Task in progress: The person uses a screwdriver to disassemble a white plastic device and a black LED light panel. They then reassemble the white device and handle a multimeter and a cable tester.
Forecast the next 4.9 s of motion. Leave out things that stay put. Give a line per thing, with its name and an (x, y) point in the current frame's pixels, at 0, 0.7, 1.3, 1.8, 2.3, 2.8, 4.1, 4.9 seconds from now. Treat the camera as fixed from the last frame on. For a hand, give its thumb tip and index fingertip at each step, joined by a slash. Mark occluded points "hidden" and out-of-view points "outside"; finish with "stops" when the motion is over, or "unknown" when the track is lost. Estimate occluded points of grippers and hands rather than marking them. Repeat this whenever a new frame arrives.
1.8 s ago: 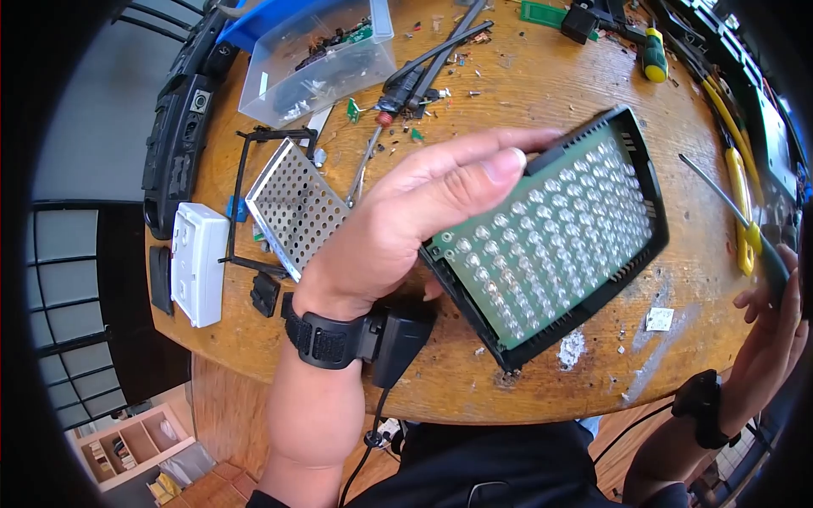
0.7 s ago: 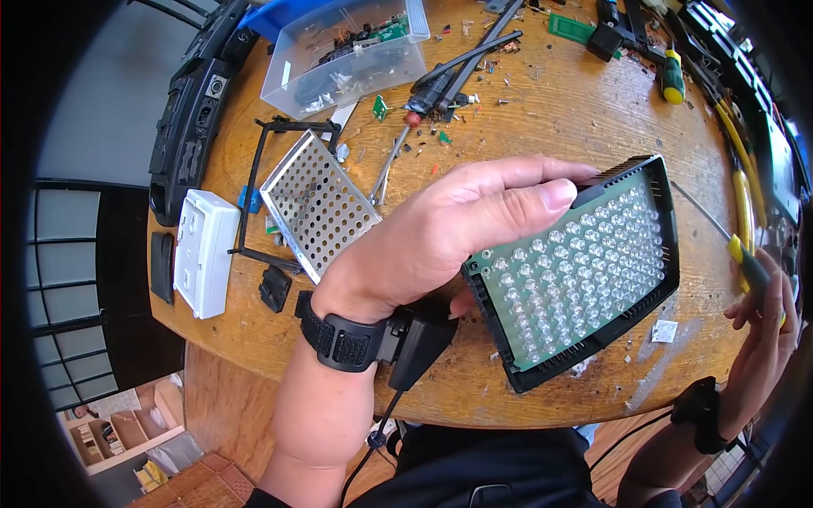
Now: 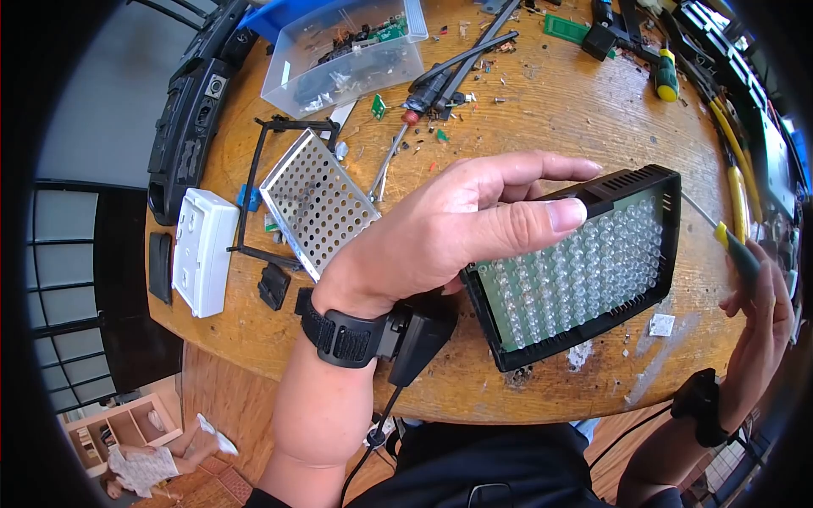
black LED light panel: (578, 271) (598, 268) (599, 273) (593, 280) (582, 237) (589, 202) (594, 196) (599, 198)
long green and yellow screwdriver: (723, 234) (691, 231) stops
thin metal precision screwdriver: hidden (758, 251) (758, 251) (762, 237) (731, 240) (585, 247) (576, 257) (582, 301)
left hand: (583, 214)/(587, 180) (582, 194)/(591, 174) (587, 201)/(593, 173) (578, 206)/(597, 176) (561, 164)/(578, 148) (571, 142)/(575, 113) (583, 145)/(570, 105) (587, 164)/(574, 108)
right hand: (766, 269)/(753, 244) (706, 278)/(721, 267) (768, 270)/(769, 269) (756, 260)/(763, 265) (772, 278)/(771, 261) (666, 263)/(676, 254) (652, 271)/(668, 257) (636, 359)/(652, 332)

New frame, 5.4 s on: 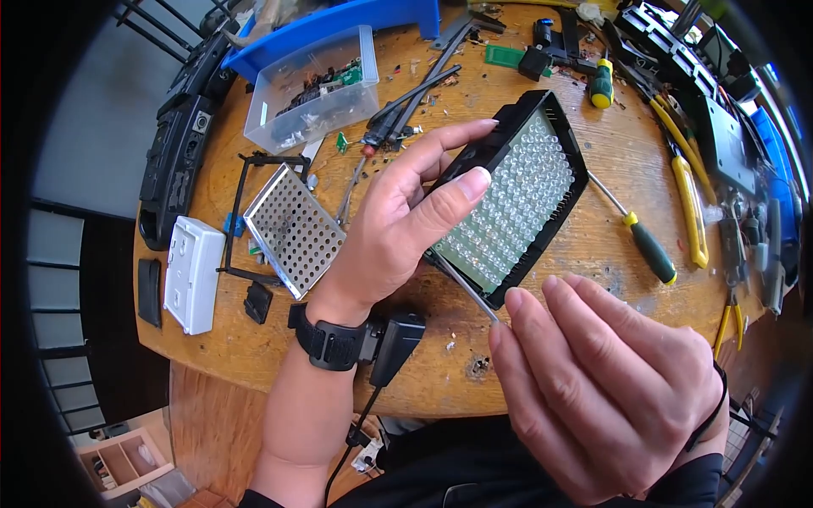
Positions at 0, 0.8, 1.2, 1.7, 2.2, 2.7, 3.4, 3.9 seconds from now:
black LED light panel: (511, 203) (523, 220) (521, 227) (514, 227) (511, 210) (510, 195) (510, 196) (503, 207)
thin metal precision screwdriver: (467, 290) (474, 318) (464, 323) (563, 320) (739, 231) (722, 224) hidden hidden
left hand: (483, 169)/(493, 130) (501, 199)/(507, 141) (505, 209)/(515, 151) (495, 193)/(506, 147) (461, 164)/(484, 146) (470, 190)/(473, 138) (458, 172)/(473, 134) (456, 176)/(475, 145)
right hand: (530, 364)/(503, 354) (528, 390)/(527, 345) (529, 352)/(514, 338) (615, 368)/(619, 317) (749, 249)/(749, 252) (730, 242)/(733, 249) (646, 279)/(668, 253) unknown

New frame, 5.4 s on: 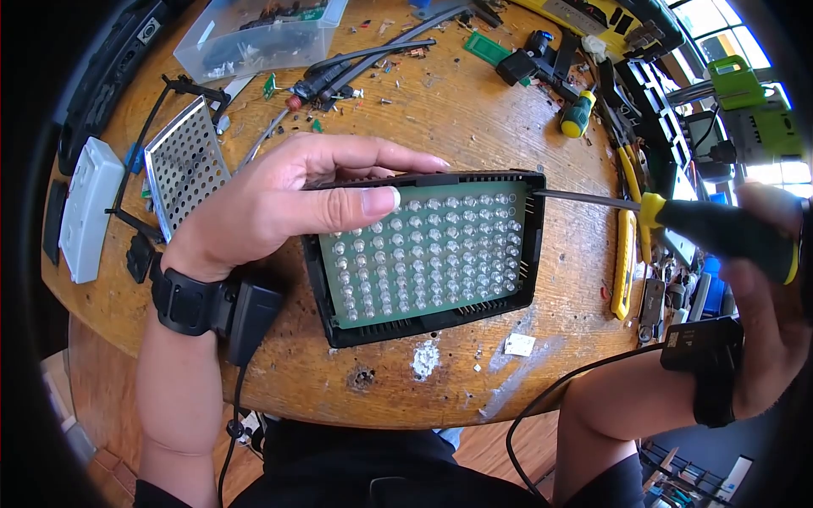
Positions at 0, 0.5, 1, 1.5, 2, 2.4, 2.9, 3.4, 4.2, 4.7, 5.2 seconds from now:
long green and yellow screwdriver: (653, 211) (634, 200) (598, 192) (615, 164) (616, 181) (607, 170) (600, 159) (600, 155) (598, 167) (604, 168) (597, 161)
right hand: (705, 311)/(759, 206) (711, 282)/(749, 144) (712, 232)/(726, 83) (704, 184)/(701, 51) (687, 154)/(683, 50) (679, 147)/(677, 62) (664, 135)/(665, 65) (667, 128)/(668, 37) (697, 166)/(689, 38) (686, 170)/(674, 54) (664, 162)/(671, 62)

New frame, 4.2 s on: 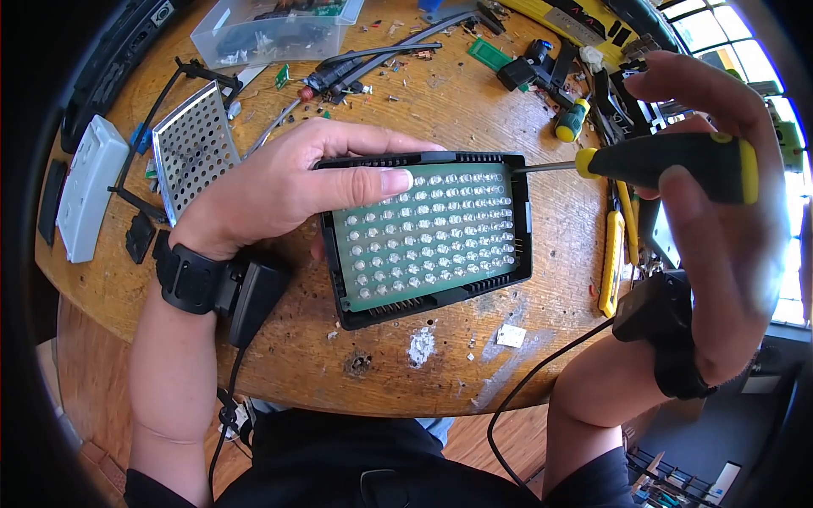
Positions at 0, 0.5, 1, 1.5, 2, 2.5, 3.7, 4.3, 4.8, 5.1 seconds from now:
long green and yellow screwdriver: (589, 163) (595, 164) (588, 159) (591, 167) (590, 161) (596, 151) (590, 148) (631, 257) (623, 239) (619, 239)
right hand: (673, 160)/(674, 54) (664, 163)/(660, 68) (646, 159)/(659, 74) (649, 164)/(666, 68) (653, 171)/(666, 73) (638, 128)/(663, 89) (633, 114)/(659, 120) (680, 304)/(698, 231) (674, 262)/(693, 211) (672, 265)/(689, 208)

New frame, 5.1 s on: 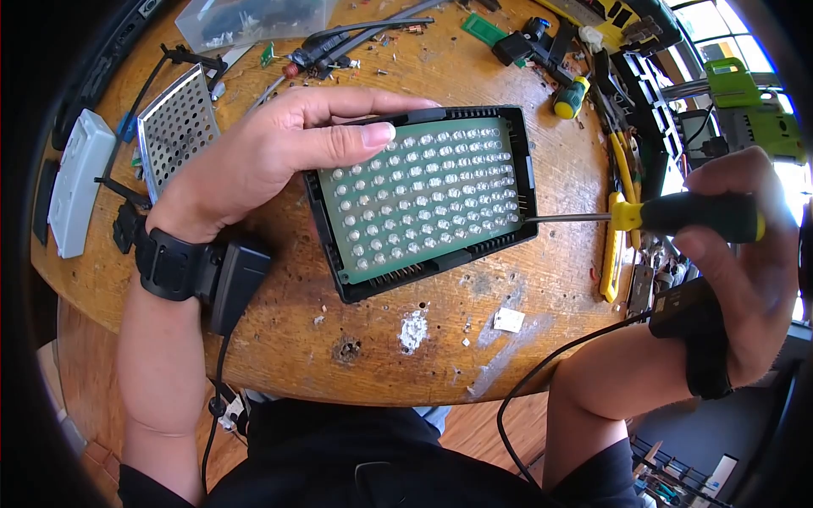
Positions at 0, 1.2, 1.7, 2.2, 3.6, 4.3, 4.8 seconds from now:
long green and yellow screwdriver: (626, 216) (617, 228) (618, 216) (615, 206) (622, 207) (614, 208) (617, 194)
right hand: (684, 245)/(700, 186) (701, 251)/(715, 161) (702, 252)/(720, 168) (703, 244)/(719, 159) (695, 236)/(711, 159) (691, 226)/(708, 152) (692, 199)/(701, 137)

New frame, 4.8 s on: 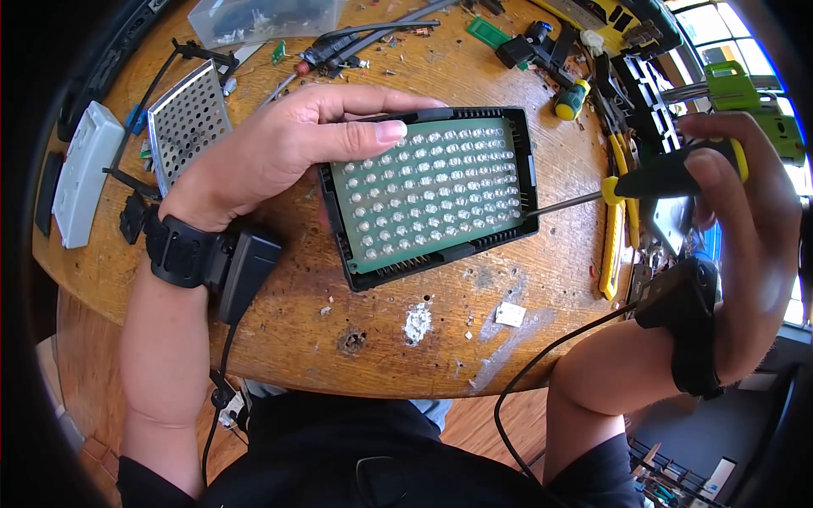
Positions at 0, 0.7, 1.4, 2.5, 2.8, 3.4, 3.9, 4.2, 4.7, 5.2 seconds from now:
long green and yellow screwdriver: (614, 190) (611, 198) (617, 206) (617, 205) (615, 204) (615, 211) (614, 208) (611, 212) (607, 210) (617, 209)
right hand: (685, 195)/(694, 136) (704, 204)/(703, 132) (714, 213)/(716, 141) (721, 205)/(716, 122) (729, 216)/(717, 141) (683, 244)/(699, 142) (708, 229)/(706, 144) (722, 246)/(708, 148) (625, 201)/(605, 69) (613, 211)/(605, 78)

